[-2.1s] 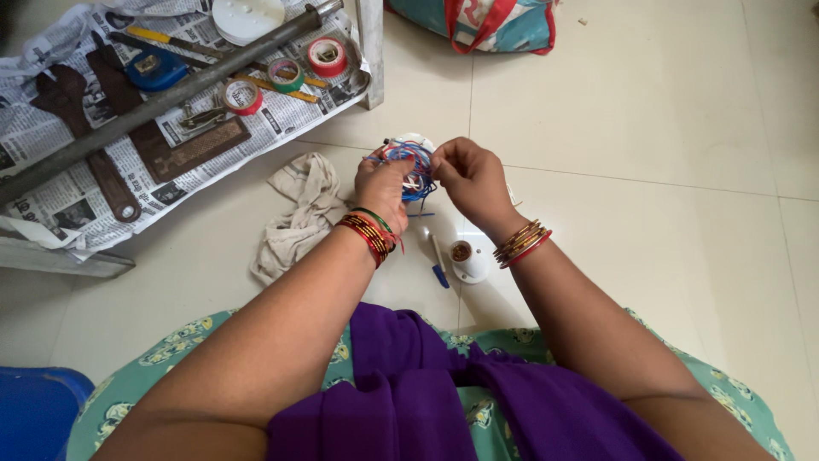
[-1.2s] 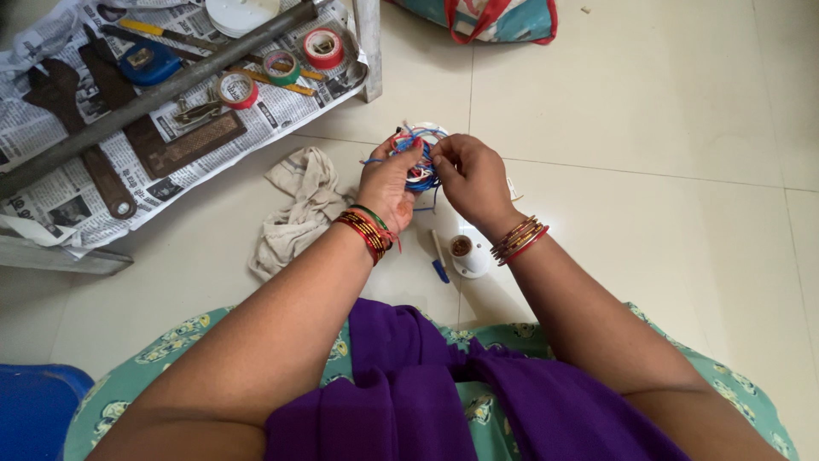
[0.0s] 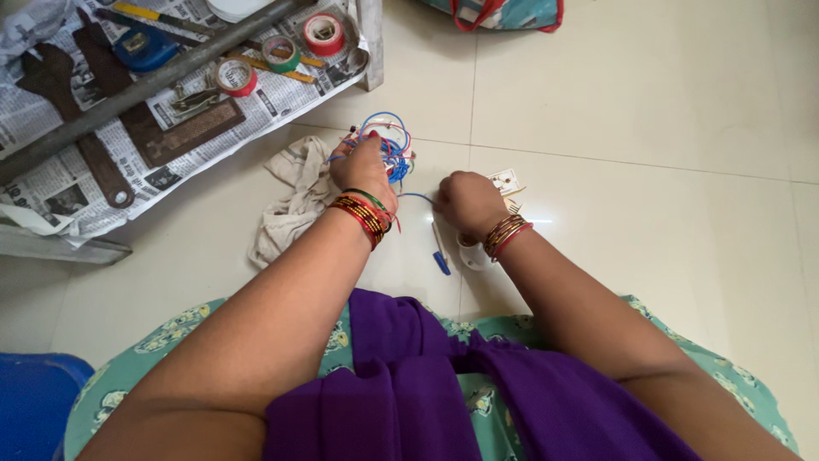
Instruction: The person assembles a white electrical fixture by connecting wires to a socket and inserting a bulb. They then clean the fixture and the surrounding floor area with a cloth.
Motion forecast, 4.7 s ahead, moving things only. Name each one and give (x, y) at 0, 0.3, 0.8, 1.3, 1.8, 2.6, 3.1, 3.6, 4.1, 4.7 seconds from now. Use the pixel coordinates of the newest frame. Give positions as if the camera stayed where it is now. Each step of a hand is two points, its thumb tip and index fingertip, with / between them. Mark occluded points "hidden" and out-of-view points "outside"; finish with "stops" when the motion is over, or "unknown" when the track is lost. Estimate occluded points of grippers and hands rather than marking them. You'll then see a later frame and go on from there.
bundle of blue and red wires: (388, 151) (393, 156) (400, 159) (410, 162) (419, 166) (422, 170) (418, 168) (385, 147) (379, 146) (388, 151)
short blue wire: (417, 196) (445, 117) (424, 132) (444, 130) (439, 125) hidden hidden hidden hidden hidden
white pen: (436, 237) (436, 237) (436, 237) (436, 237) (436, 237) (436, 237) (436, 237) (438, 236) (448, 186) (460, 172)
blue pen cap: (442, 262) (442, 262) (442, 262) (442, 262) (442, 262) (442, 262) (442, 262) (445, 264) (444, 206) (459, 185)
left hand: (375, 133)/(362, 133) (384, 140)/(371, 141) (394, 138)/(379, 139) (399, 131)/(393, 138) (425, 149)/(411, 138) (429, 155)/(411, 139) (423, 152)/(406, 139) (379, 133)/(353, 129) (373, 135)/(347, 129) (384, 139)/(356, 132)
right hand: (440, 205)/(449, 206) (461, 156)/(467, 161) (467, 151)/(457, 148) (490, 129)/(474, 126) (459, 142)/(458, 132) (443, 149)/(452, 135) (433, 161)/(444, 145) (447, 266)/(465, 247) (451, 217)/(460, 215) (460, 193)/(473, 193)

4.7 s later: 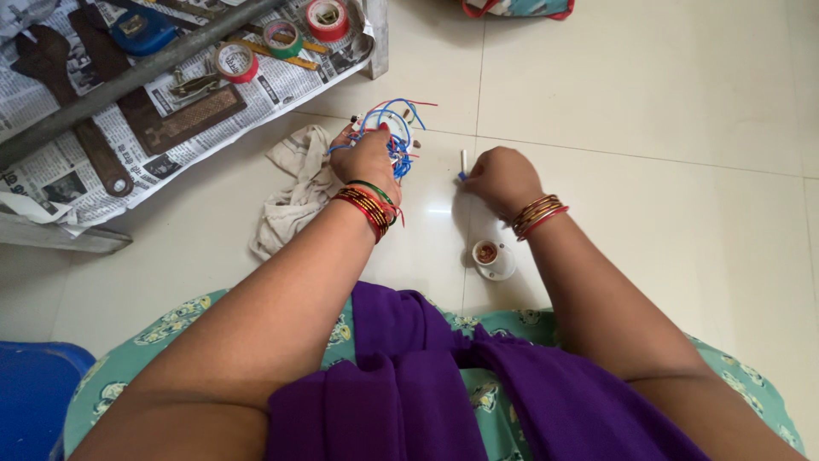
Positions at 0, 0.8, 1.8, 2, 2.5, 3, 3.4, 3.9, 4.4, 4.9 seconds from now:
bundle of blue and red wires: (390, 141) (395, 148) (422, 154) (417, 147) (428, 131) (312, 45) outside outside outside outside
left hand: (386, 128)/(358, 122) (391, 132)/(374, 125) (429, 132)/(424, 123) (431, 131)/(430, 125) (443, 114)/(444, 112) (318, 46)/(320, 41) outside (223, 2)/outside (221, 22)/(215, 6) (239, 28)/(230, 10)
right hand: (463, 185)/(476, 185) (528, 164)/(530, 143) (405, 187)/(420, 102) (406, 177)/(416, 114) (418, 135)/(420, 103) (300, 58)/(307, 23) outside outside outside (267, 2)/outside

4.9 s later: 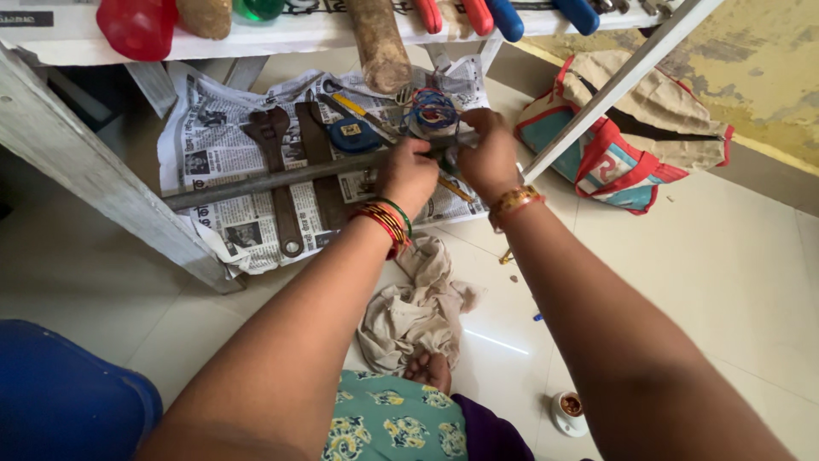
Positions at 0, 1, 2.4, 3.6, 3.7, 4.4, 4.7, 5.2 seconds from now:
white bulb holder: (568, 412) (572, 408) (530, 347) stops
cream fan regulator: (596, 325) (596, 325) (600, 336) (508, 284) (509, 286) (519, 287) (492, 256) (458, 240)
white pen: (547, 310) (547, 310) (547, 310) (547, 310) (546, 319) (547, 336) (570, 309) (512, 226)
left hand: (433, 160)/(427, 145) (632, 386)/(618, 346) (576, 320)/(565, 315) (508, 282)/(505, 276) (510, 282)/(507, 275) (520, 278)/(516, 273) (508, 260)/(503, 256) (471, 249)/(454, 246)
right hand: (459, 149)/(465, 122) (585, 430)/(585, 393) (592, 347)/(607, 347) (578, 360)/(562, 332) (576, 353)/(565, 338) (572, 352)/(574, 352) (585, 326)/(586, 323) (530, 249)/(532, 244)

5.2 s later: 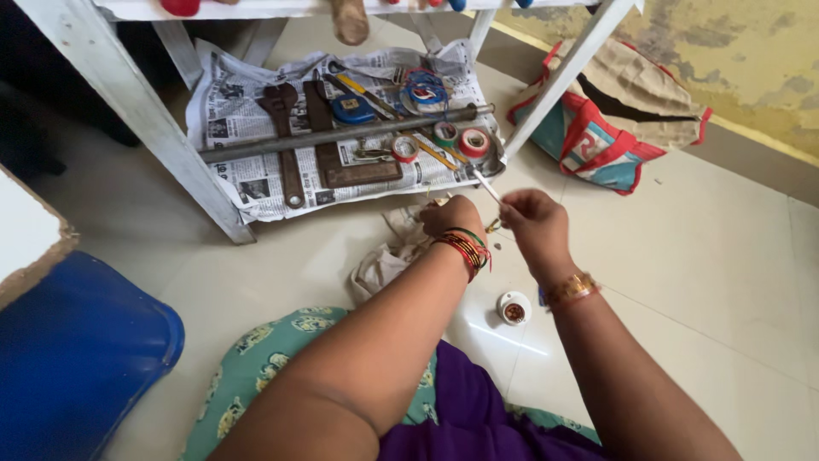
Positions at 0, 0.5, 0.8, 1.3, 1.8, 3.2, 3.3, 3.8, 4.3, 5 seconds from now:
white bulb holder: (513, 309) (513, 309) (513, 309) (513, 309) (513, 309) (513, 309) (506, 310) (522, 286) (527, 266) (536, 270)
white socket plate: (548, 278) (548, 278) (548, 278) (548, 278) (551, 286) (511, 236) (503, 233) (513, 231) (519, 241) (537, 247)
cream fan regulator: (442, 201) (430, 189) (469, 186) (503, 218) (501, 222) (511, 225) (504, 220) (509, 224) (514, 231) (510, 231)
white pen: (488, 188) (429, 150) stops
left hand: (451, 207)/(437, 207) (438, 193)/(425, 188) (470, 182)/(468, 181) (507, 208)/(504, 215) (504, 225)/(499, 217) (516, 227)/(513, 226) (509, 220)/(504, 221) (510, 219)/(511, 220) (519, 227)/(520, 226) (515, 227)/(515, 229)
right hand: (502, 208)/(505, 204) (442, 154)/(446, 156) (511, 194)/(510, 191) (538, 311)/(542, 283) (556, 284)/(563, 278) (525, 304)/(530, 287) (511, 329)/(512, 295) (528, 303)/(532, 291) (549, 264)/(542, 260) (555, 264)/(554, 265)

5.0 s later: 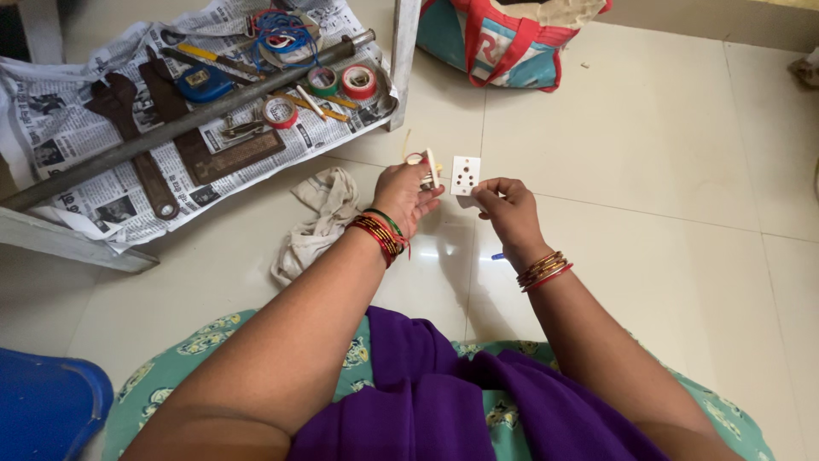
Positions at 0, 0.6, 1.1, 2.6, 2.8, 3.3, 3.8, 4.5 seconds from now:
white bulb holder: (470, 200) (462, 195) (460, 206) (288, 171) (264, 169) (188, 146) (219, 113) (210, 20)
white socket plate: (465, 175) (451, 168) (426, 161) (124, 85) (88, 90) (100, 87) (147, 89) (189, 79)
cream fan regulator: (425, 168) (412, 161) (388, 160) (31, 117) (3, 128) (8, 117) (64, 116) (116, 97)
left hand: (427, 163)/(431, 164) (442, 175)/(418, 161) (420, 169)/(393, 164) (106, 101)/(73, 109) (72, 105)/(42, 107) (82, 105)/(40, 110) (130, 102)/(102, 103) (177, 91)/(143, 84)
right hand: (477, 190)/(478, 191) (474, 186)/(467, 183) (478, 195)/(476, 192) (301, 192)/(307, 158) (275, 190)/(283, 158) (203, 161)/(199, 125) (224, 128)/(234, 99) (222, 38)/(233, 25)

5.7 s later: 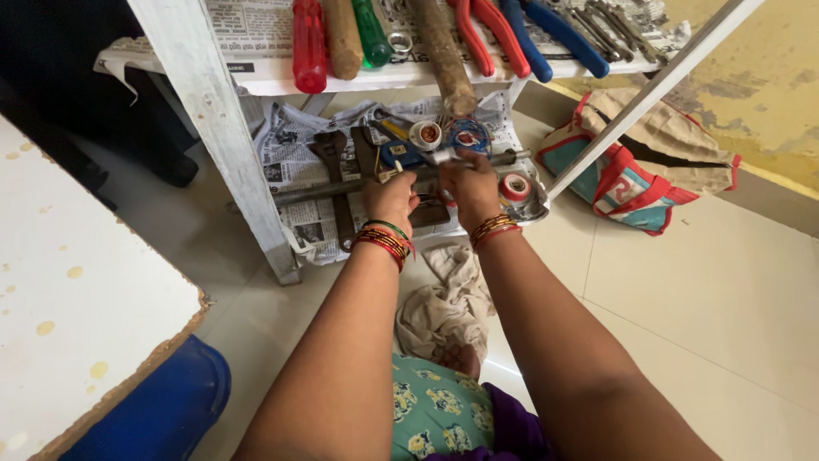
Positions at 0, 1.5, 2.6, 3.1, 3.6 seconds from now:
cream fan regulator: (390, 173) (448, 156) (450, 166) stops
left hand: (412, 174)/(397, 174) (426, 186)/(424, 177) (502, 252)/(502, 235) (498, 265)/(497, 248) (496, 267)/(491, 247)
right hand: (452, 167)/(459, 154) (456, 181)/(461, 155) (548, 255)/(537, 251) (530, 294)/(521, 288) (520, 296)/(521, 296)

